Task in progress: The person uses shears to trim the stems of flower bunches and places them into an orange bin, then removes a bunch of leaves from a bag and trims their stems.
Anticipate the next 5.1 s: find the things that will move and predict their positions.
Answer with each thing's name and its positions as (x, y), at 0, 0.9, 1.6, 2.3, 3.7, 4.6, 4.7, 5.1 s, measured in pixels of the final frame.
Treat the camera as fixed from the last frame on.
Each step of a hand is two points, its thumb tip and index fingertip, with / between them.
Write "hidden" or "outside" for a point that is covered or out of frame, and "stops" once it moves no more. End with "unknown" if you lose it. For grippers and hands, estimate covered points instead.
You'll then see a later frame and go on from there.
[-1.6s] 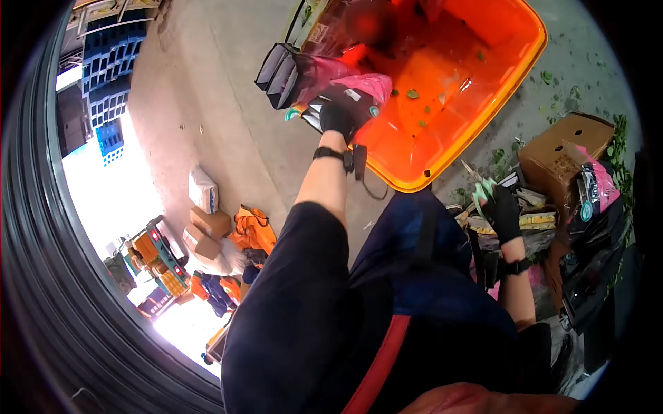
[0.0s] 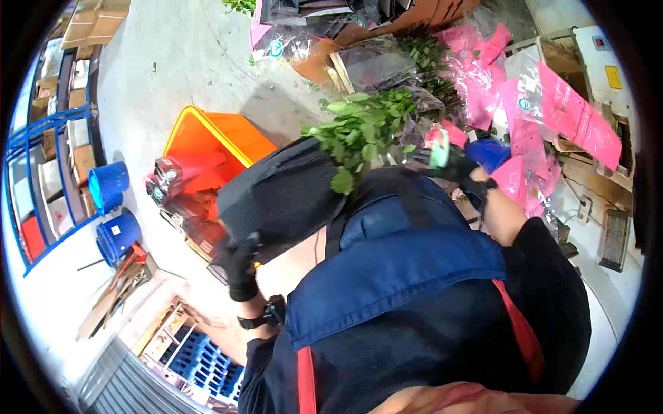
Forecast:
mint green shears: (439, 148) (454, 128) (487, 96) (501, 109) (502, 107) (409, 113) (407, 109) (405, 104)
leafy flower bunch in black corrugated wrap: (311, 176) (389, 147) (405, 151) (413, 149) (430, 156) (377, 145) stops
pink and clear plastic sleeve: (568, 114) (513, 117) stops
left hand: (253, 236)/(249, 235) (365, 197)/(362, 164) (386, 206)/(377, 163) (387, 199)/(379, 153) (400, 199)/(400, 157) (361, 156)/(357, 153) (368, 152)/(363, 150) (362, 161)/(359, 158)
right hand: (438, 152)/(426, 144) (452, 134)/(457, 118) (491, 104)/(500, 94) (506, 119)/(515, 110) (503, 108)/(509, 112) (411, 99)/(404, 107) (410, 95)/(403, 102) (407, 90)/(402, 99)

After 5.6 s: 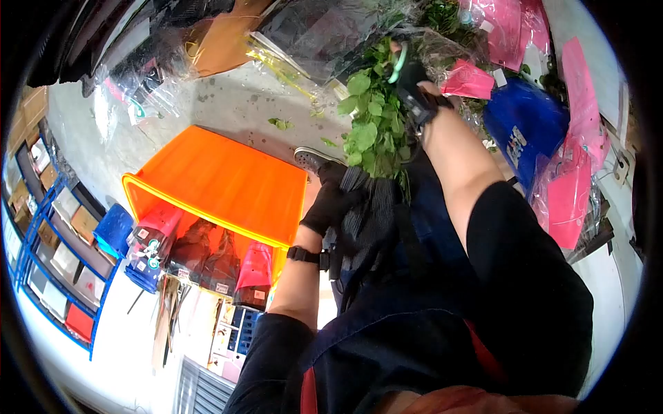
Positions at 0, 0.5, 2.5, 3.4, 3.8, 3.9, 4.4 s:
mint green shears: (399, 62) (504, 114) (233, 287) (545, 254) hidden (614, 314) (574, 383)
leafy flower bunch in black corrugated wrap: (373, 166) (423, 159) hidden hidden hidden hidden hidden
leafy flower bunch in black corrugated wrap: hidden hidden (228, 345) (233, 413) outside outside hidden
pink and clear plastic sleeve: hidden hidden (207, 322) (292, 252) hidden hidden (635, 233)
left hand: (363, 193)/(356, 185) (394, 204)/(392, 165) (239, 357)/(244, 358) outside/(210, 412) outside outside outside
right hand: (398, 54)/(395, 54) (488, 109)/(489, 103) (230, 289)/(234, 283) (501, 276)/(496, 267) (617, 287)/(616, 281) (609, 282)/(608, 275) unknown

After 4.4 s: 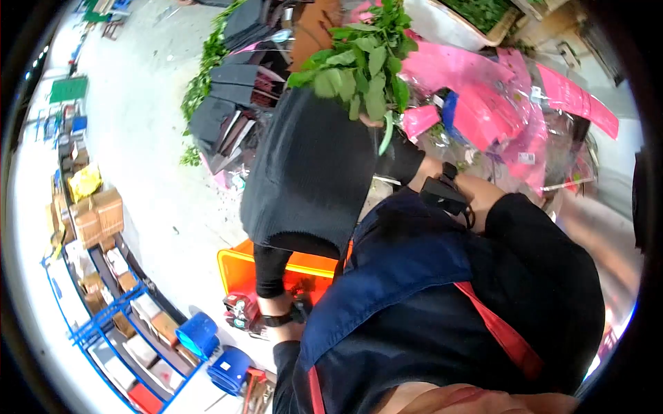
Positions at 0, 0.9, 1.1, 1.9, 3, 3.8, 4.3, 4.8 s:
mint green shears: (386, 132) (401, 83) (398, 81) (399, 94) (423, 153) (327, 224) (277, 259) (277, 256)
leafy flower bunch in black corrugated wrap: (329, 119) (323, 174) (327, 179) (335, 179) (315, 139) hidden hidden hidden
leafy flower bunch in black corrugated wrap: hidden hidden hidden hidden hidden (231, 317) (230, 315) (247, 294)
pink and clear plastic sleeve: hidden hidden hidden hidden hidden (236, 313) (231, 313) (244, 295)
left hand: (286, 241)/(273, 228) (305, 214)/(297, 213) (317, 216)/(307, 217) (333, 213)/(322, 214) (347, 175)/(337, 169) (264, 329)/(268, 329) (228, 313)/(230, 315) (249, 295)/(250, 294)
right hand: (363, 119)/(347, 127) (409, 92)/(411, 75) (404, 88)/(410, 68) (401, 96)/(407, 88) (431, 156)/(432, 150) (307, 217)/(305, 207) (277, 260)/(271, 253) (279, 257)/(273, 250)

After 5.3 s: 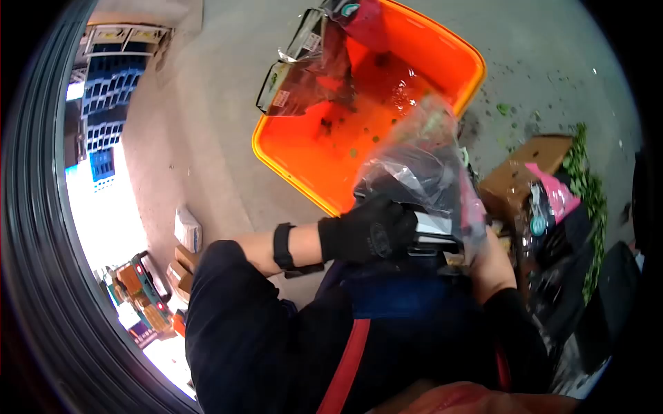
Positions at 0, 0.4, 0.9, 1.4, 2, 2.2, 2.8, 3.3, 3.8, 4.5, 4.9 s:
mint green shears: (465, 158) (514, 245) (491, 365) (448, 389) outside outside (459, 371) (467, 382) (467, 365) (434, 335) (456, 308)
leafy flower bunch in black corrugated wrap: (414, 191) (427, 392) outside outside (519, 400) outside (488, 371) (465, 372) (457, 366) (497, 336) hidden
pink and clear plastic sleeve: (430, 166) (446, 291) (483, 396) (465, 399) outside outside outside outside outside hidden hidden
left hand: (395, 236)/(410, 216) (355, 409)/(355, 406) outside outside outside/(542, 413) (493, 401)/(499, 400) (481, 380)/(491, 368) (452, 374)/(457, 366) (441, 369)/(447, 359) (479, 341)/(488, 333) (423, 123)/(417, 117)
right hand: (446, 162)/(440, 165) (504, 245)/(503, 241) (486, 366)/(496, 369) (448, 391)/(453, 391) outside outside (461, 369)/(467, 371) (463, 383)/(466, 386) (466, 366)/(467, 366) (431, 338)/(439, 337) (452, 311)/(457, 311)

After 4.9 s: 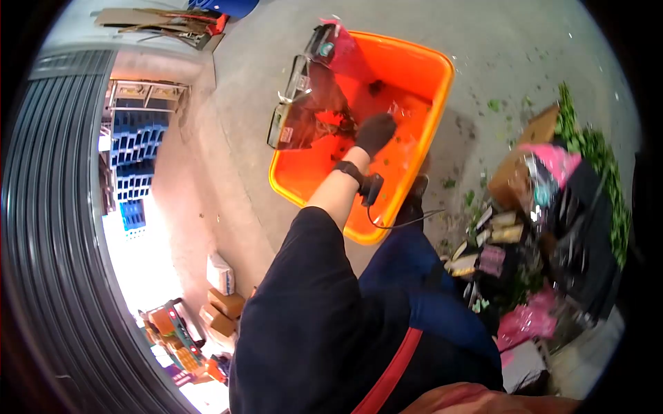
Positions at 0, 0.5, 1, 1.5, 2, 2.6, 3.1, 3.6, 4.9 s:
mint green shears: (478, 303) (454, 185) (394, 58) (357, 42) (399, 72) (438, 123) (457, 235) (528, 273) (406, 227)
flower bunch in pink and clear sleeve: (334, 50) (335, 46) (349, 60) (356, 64) (389, 97) (421, 152) (398, 182) (406, 221) (361, 257)
left hand: (394, 124)/(390, 122) (345, 51)/(339, 48) (336, 69)/(333, 71) (314, 82)/(319, 84) (324, 96)/(335, 99) (374, 104)/(385, 105) (374, 170)/(379, 159) (382, 302)/(380, 269) (338, 285)/(336, 266)
right hand: (473, 307)/(480, 306) (464, 207)/(469, 201) (387, 60)/(396, 65) (355, 45)/(362, 43) (391, 81)/(397, 74) (427, 132)/(430, 123) (450, 247)/(460, 227) (523, 282)/(540, 275) (407, 226)/(415, 225)

